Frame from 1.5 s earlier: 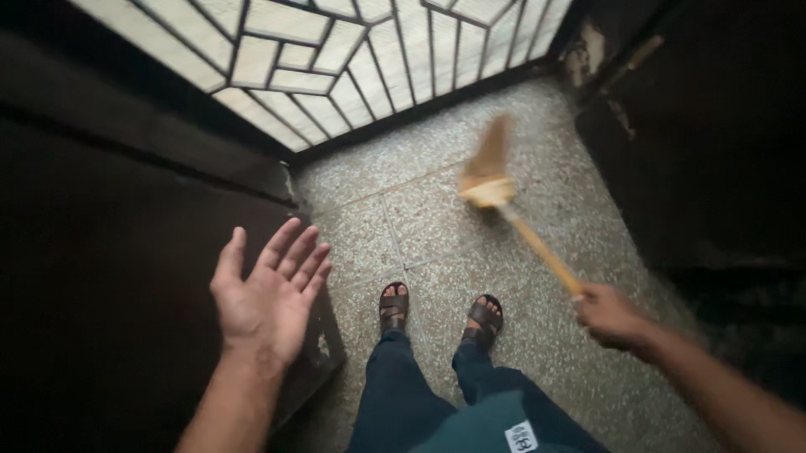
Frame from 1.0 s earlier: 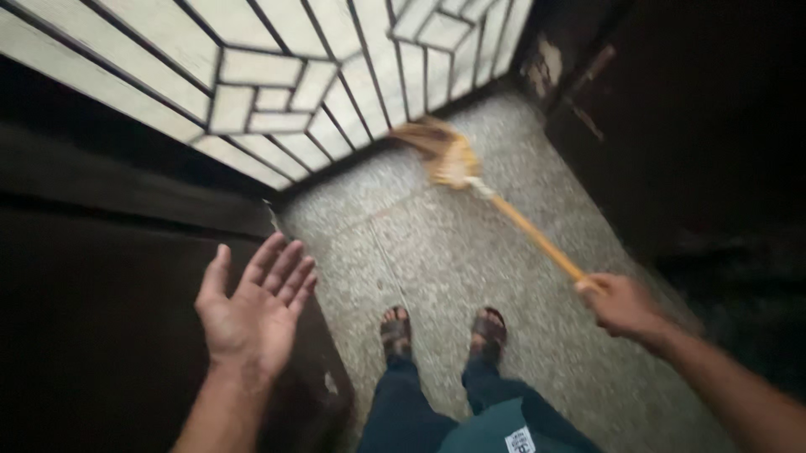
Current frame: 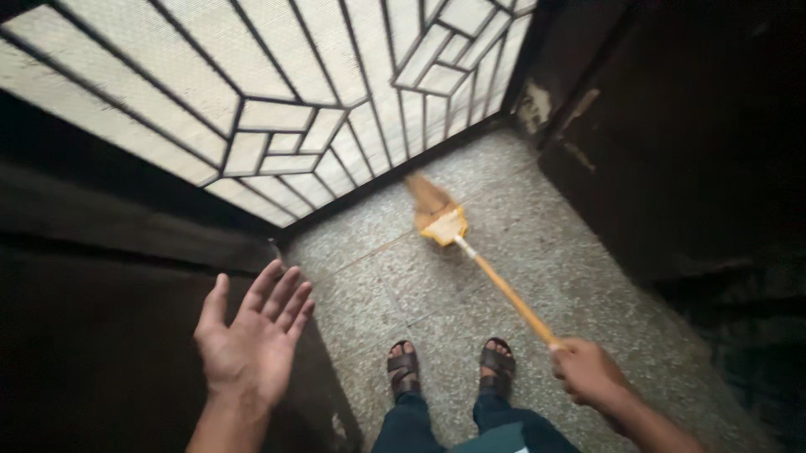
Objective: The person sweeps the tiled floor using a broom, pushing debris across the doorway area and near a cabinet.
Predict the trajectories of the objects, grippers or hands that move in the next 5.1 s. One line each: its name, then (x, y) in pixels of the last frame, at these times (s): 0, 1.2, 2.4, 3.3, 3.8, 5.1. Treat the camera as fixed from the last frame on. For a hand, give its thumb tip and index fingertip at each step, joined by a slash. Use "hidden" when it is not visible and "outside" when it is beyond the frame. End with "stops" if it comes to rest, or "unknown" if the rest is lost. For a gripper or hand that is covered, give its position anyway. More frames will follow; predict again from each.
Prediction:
yellow-handled straw broom: (465, 245) (410, 280) (406, 302) (521, 306) (407, 296) (420, 303)
left hand: (218, 278)/(281, 264) (230, 276)/(288, 267) (263, 274)/(312, 270) (275, 274)/(323, 270) (248, 283)/(299, 277) (224, 305)/(277, 294)
right hand: (555, 349)/(550, 363) (512, 367)/(508, 385) (491, 374)/(483, 367) (563, 410)/(563, 409) (482, 366)/(473, 357) (496, 380)/(486, 368)

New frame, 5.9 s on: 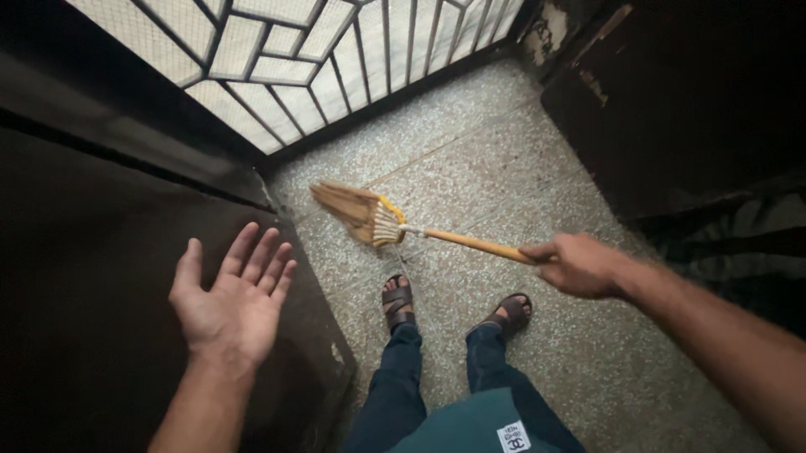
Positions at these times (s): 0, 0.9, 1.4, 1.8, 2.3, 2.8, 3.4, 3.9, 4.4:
yellow-handled straw broom: (413, 229) (411, 212) (403, 256) (410, 186) (393, 259) (353, 195) (402, 193) (394, 246) (374, 178)
left hand: (192, 242)/(258, 226) (178, 250)/(247, 230) (178, 250)/(244, 227) (172, 255)/(240, 230) (172, 255)/(241, 230) (171, 255)/(240, 231) (158, 256)/(230, 229) (148, 251)/(220, 219) (145, 245)/(222, 217)
right hand: (538, 271)/(519, 251) (528, 238)/(509, 226) (511, 258)/(485, 257) (510, 233)/(491, 222) (504, 258)/(469, 255) (452, 232)/(439, 226) (507, 220)/(488, 209) (487, 240)/(468, 242) (486, 205)/(469, 197)

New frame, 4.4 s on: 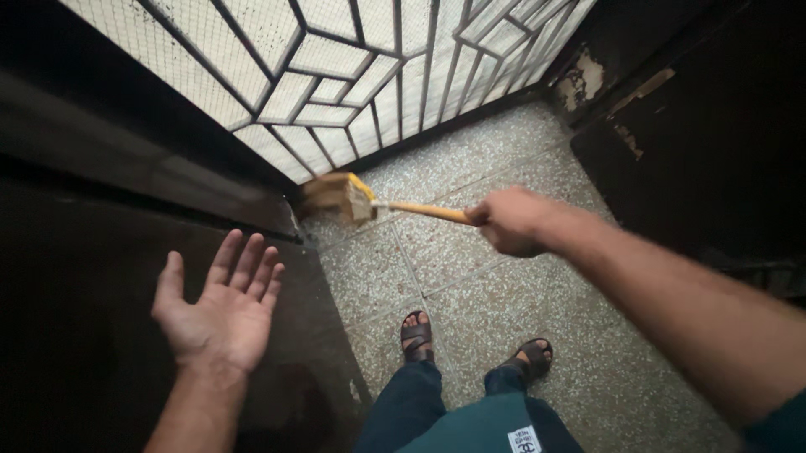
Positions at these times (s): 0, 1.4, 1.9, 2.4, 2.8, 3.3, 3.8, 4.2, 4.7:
yellow-handled straw broom: (383, 204) (534, 253) (415, 243) (569, 258) (481, 283) (566, 262) (599, 317) (502, 291) (649, 316)
left hand: (171, 253)/(241, 232) (245, 220)/(303, 210) (241, 223)/(296, 212) (275, 220)/(327, 217) (305, 212)/(354, 212) (371, 211)/(406, 212) (427, 208)/(456, 215) (435, 216)/(458, 224) (464, 223)/(483, 234)
right hand: (487, 233)/(472, 226) (577, 340)/(566, 334) (489, 334)/(481, 311) (595, 343)/(586, 325) (528, 379)/(522, 369) (613, 392)/(612, 369) (619, 417)/(618, 408) (557, 390)/(547, 369) (661, 414)/(647, 421)

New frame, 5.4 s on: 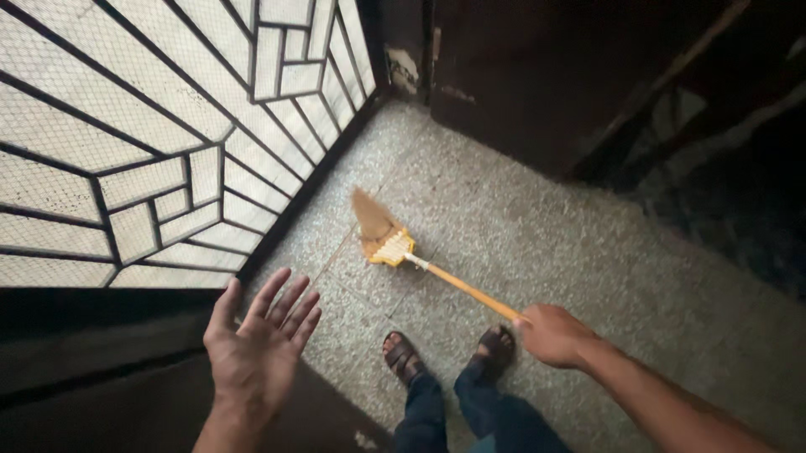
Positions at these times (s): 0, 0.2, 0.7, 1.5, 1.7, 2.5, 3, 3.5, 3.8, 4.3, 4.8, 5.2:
yellow-handled straw broom: (417, 260) (452, 230) (507, 233) (456, 214) (508, 212) (421, 257) (504, 230) (415, 259) (422, 226) (447, 219) (416, 178) (435, 174)
left hand: (231, 284)/(288, 272) (233, 282)/(292, 269) (217, 284)/(282, 266) (189, 298)/(261, 271) (178, 302)/(249, 274) (163, 289)/(235, 265) (192, 275)/(259, 253) (182, 274)/(247, 252) (159, 277)/(230, 254) (135, 267)/(212, 244) (115, 266)/(194, 242) (132, 255)/(211, 227)
right hand: (519, 319)/(527, 331) (539, 321)/(547, 330) (557, 306)/(559, 317) (528, 280)/(521, 275) (551, 277)/(550, 283) (522, 314)/(514, 310) (555, 306)/(555, 314) (506, 332)/(499, 324) (512, 301)/(514, 303) (510, 290)/(511, 298) (504, 258)/(507, 262) (512, 226)/(514, 242)

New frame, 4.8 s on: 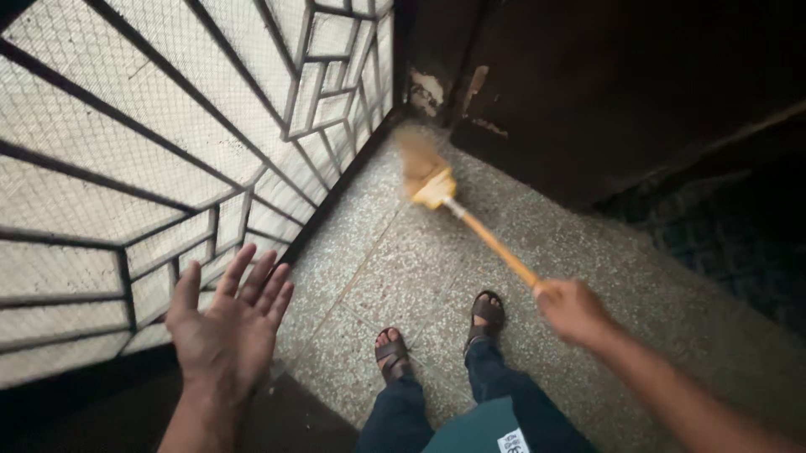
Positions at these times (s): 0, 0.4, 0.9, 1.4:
yellow-handled straw broom: (455, 208) (475, 206) (474, 186) (471, 172)
left hand: (191, 264)/(254, 248) (208, 255)/(273, 236) (204, 291)/(265, 260) (183, 309)/(248, 272)
right hand: (537, 295)/(539, 299) (548, 265)/(549, 280) (552, 252)/(553, 259) (551, 211)/(554, 226)

